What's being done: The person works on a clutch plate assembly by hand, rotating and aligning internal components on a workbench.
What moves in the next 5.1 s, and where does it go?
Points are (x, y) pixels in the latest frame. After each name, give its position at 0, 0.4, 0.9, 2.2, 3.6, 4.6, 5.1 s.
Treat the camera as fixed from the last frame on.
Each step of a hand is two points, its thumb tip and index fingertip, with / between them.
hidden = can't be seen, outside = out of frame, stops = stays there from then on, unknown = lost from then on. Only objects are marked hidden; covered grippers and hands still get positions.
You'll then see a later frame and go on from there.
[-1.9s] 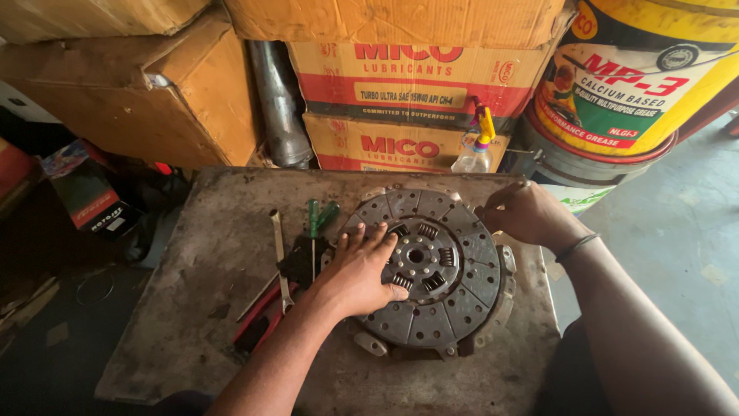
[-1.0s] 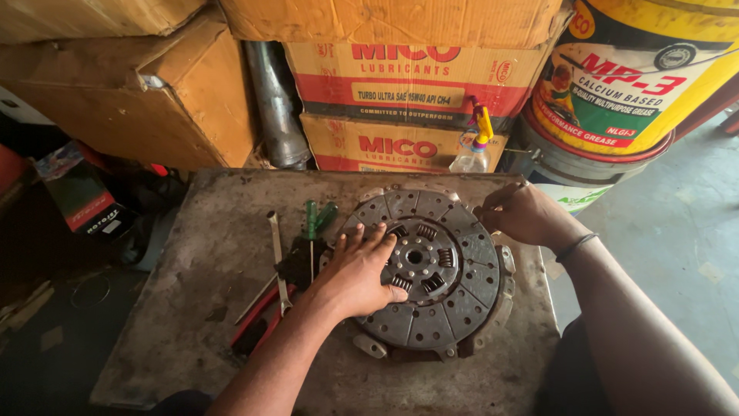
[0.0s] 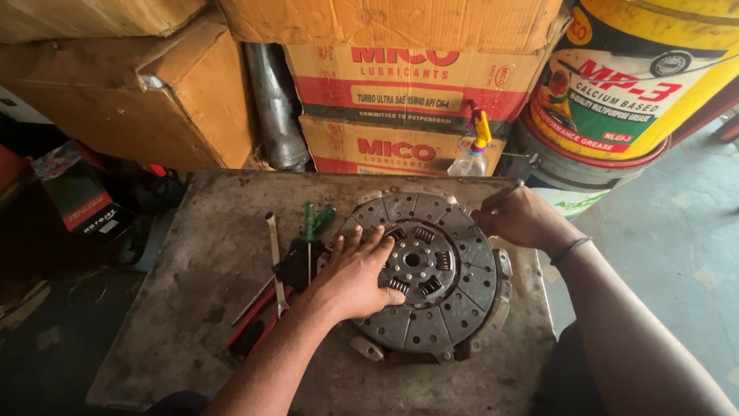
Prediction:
small thin metal wrench: (508, 196) (508, 197) (506, 198) (509, 194) (458, 223) (316, 222) hidden
left hand: (401, 300)/(387, 234) (400, 300)/(387, 233) (401, 300)/(387, 232) (402, 299)/(388, 233) (416, 253)/(411, 255) (303, 248)/(295, 247) (371, 247)/(351, 215)
right hand: (477, 220)/(482, 220) (479, 221)/(479, 217) (477, 221)/(476, 213) (479, 216)/(483, 215) (428, 248)/(420, 249) (468, 198)/(483, 195) (433, 240)/(435, 225)

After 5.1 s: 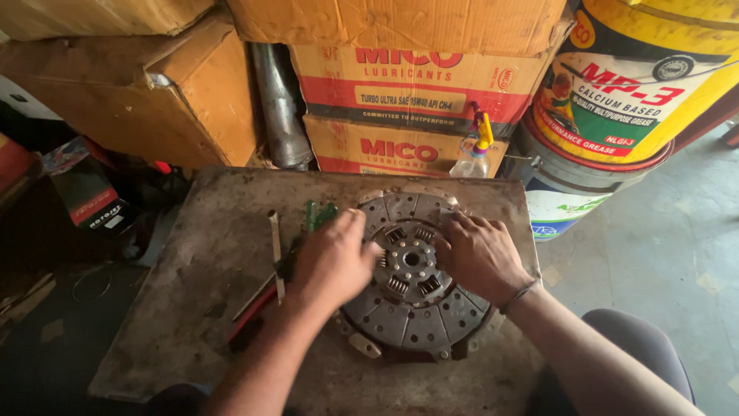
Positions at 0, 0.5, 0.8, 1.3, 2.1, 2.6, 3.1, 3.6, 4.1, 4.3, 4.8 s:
left hand: (376, 246)/(357, 214) (423, 309)/(373, 230) (423, 308)/(374, 229) (423, 307)/(377, 229) (422, 306)/(374, 249) (423, 305)/(377, 235) (423, 306)/(380, 236) (424, 305)/(378, 234) (424, 304)/(377, 235) (424, 303)/(377, 237) (428, 305)/(398, 251)
right hand: (438, 242)/(440, 227) (405, 243)/(424, 202) (399, 238)/(411, 201) (392, 239)/(394, 207) (368, 243)/(366, 218) (387, 231)/(398, 193) (383, 245)/(385, 221) (398, 232)/(401, 208) (405, 242)/(419, 221) (376, 246)/(381, 213) (401, 245)/(397, 226)

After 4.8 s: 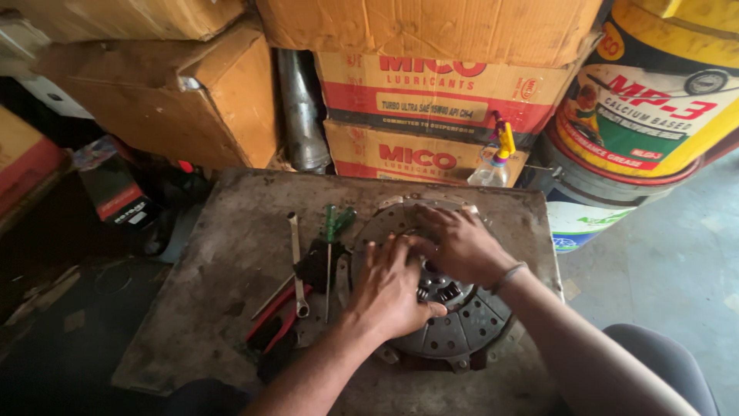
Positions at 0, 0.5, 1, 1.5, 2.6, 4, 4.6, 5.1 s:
left hand: (444, 311)/(413, 256) (440, 332)/(425, 258) (420, 252)/(370, 203) (430, 263)/(372, 211) (427, 261)/(376, 202) (426, 256)/(368, 209) stops
right hand: (417, 250)/(412, 232) (452, 235)/(441, 220) (448, 248)/(431, 230) (427, 243)/(432, 222) (416, 247)/(430, 218) (426, 252)/(458, 224) (416, 247)/(446, 204) (421, 256)/(421, 232)

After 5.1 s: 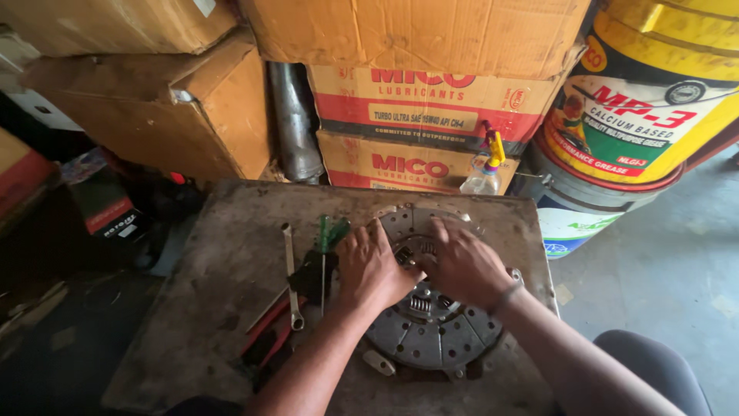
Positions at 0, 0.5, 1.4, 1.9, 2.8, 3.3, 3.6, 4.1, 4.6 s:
small dark piece of sandpaper: hidden hidden hidden hidden hidden hidden hidden (470, 246) (435, 238)
left hand: (421, 265)/(370, 216) (425, 271)/(372, 214) (425, 266)/(371, 221) (427, 269)/(373, 220) (427, 268)/(371, 221) (426, 267)/(372, 219) (425, 268)/(372, 220) (416, 257)/(377, 224) (424, 241)/(421, 236)
right hand: (420, 265)/(420, 241) (449, 264)/(454, 242) (427, 260)/(441, 231) (453, 258)/(442, 230) (438, 275)/(447, 241) (432, 273)/(449, 235) (431, 263)/(437, 222) (474, 255)/(460, 240) (449, 234)/(437, 223)

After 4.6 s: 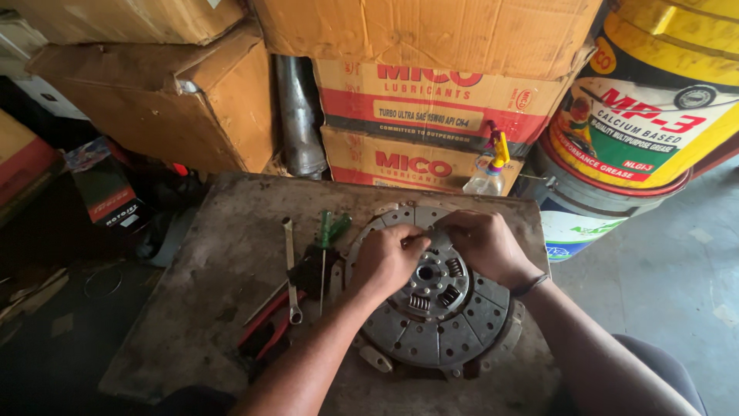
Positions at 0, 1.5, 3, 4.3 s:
left hand: (427, 240)/(424, 235) (390, 245)/(390, 219) (385, 244)/(385, 221) (422, 332)/(417, 275)
right hand: (452, 235)/(440, 223) (435, 238)/(442, 232) (438, 244)/(451, 238) (450, 240)/(452, 236)

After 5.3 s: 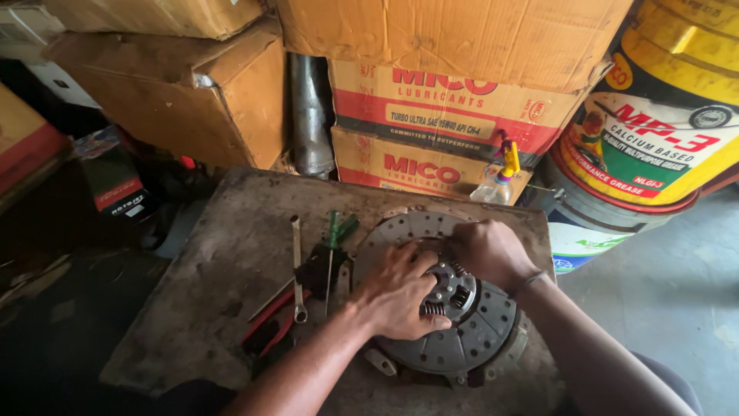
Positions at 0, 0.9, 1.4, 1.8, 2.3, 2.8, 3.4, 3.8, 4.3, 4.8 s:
right hand: (448, 246)/(462, 247) (456, 232)/(455, 229) (460, 242)/(454, 235) (465, 237)/(452, 233) (450, 235)/(441, 219) (452, 240)/(452, 232) (451, 242)/(460, 244) (450, 245)/(457, 243) (461, 249)/(474, 250) (459, 244)/(468, 246)

